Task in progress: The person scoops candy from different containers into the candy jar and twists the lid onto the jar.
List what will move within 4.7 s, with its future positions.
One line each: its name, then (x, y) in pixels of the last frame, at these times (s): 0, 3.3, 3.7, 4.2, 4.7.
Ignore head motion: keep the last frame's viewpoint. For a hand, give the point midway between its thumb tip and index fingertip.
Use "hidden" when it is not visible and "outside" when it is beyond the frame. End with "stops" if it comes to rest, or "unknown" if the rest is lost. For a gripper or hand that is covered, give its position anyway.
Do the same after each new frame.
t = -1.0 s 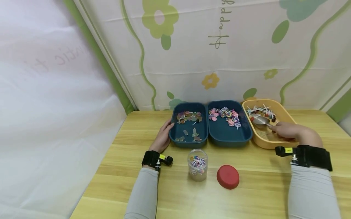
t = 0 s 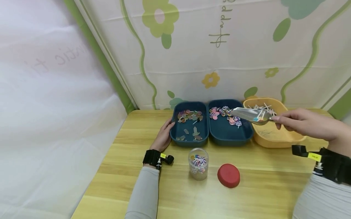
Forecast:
metal candy scoop: (253, 116) (267, 118) (268, 106) (266, 102) (244, 127)
right hand: (279, 124) (277, 127) (282, 118) (290, 113) (274, 131)

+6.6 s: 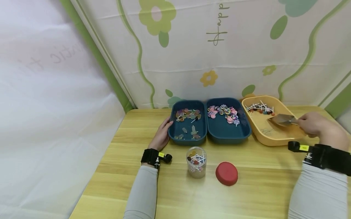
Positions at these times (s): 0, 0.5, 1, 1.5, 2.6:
metal candy scoop: hidden (275, 117) (271, 115) (266, 113) (255, 112)

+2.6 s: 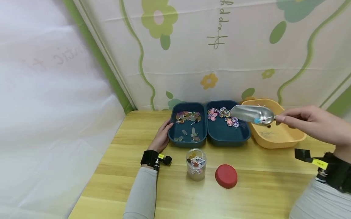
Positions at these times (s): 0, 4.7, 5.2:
metal candy scoop: (255, 115) hidden (262, 113)

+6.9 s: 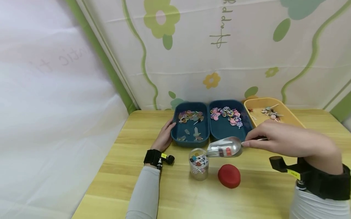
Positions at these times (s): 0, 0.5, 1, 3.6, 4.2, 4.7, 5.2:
metal candy scoop: (227, 147) (245, 142) (293, 126) (263, 114) (273, 107) (242, 130) (227, 151)
right hand: (249, 150) (269, 142) (312, 130) (271, 128) (291, 116) (266, 134) (245, 151)

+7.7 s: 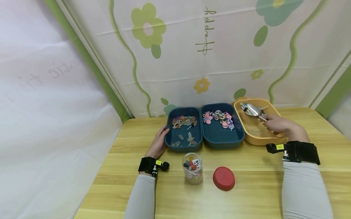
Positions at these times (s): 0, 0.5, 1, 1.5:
metal candy scoop: (254, 111) (257, 104) (243, 120) (214, 153)
right hand: (264, 123) (273, 115) (266, 125) (233, 153)

